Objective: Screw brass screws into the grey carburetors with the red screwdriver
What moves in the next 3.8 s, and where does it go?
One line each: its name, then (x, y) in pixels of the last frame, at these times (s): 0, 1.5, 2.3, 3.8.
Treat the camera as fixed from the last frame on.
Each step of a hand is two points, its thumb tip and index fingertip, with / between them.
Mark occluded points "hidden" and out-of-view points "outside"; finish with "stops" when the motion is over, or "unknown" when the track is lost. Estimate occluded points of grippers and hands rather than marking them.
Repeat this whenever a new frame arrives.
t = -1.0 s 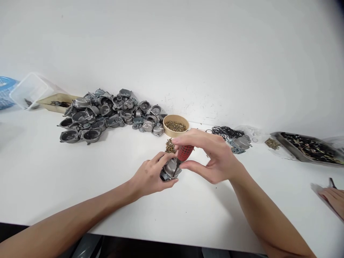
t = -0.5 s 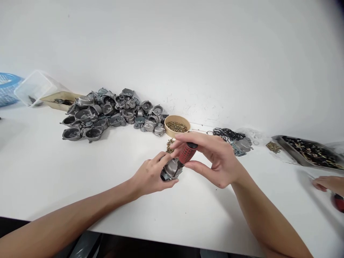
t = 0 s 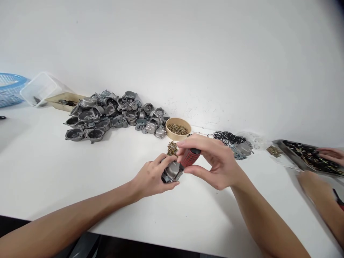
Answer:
red screwdriver: (187, 160) (202, 169) stops
grey carburetor: (172, 172) (182, 186) (274, 156) (258, 167)
left hand: (176, 180)/(176, 160) (180, 204)/(179, 159) (166, 163)/(167, 151) (172, 159)/(179, 149)
right hand: (185, 169)/(178, 147) (182, 205)/(175, 176) (262, 155)/(280, 148) (243, 155)/(243, 146)

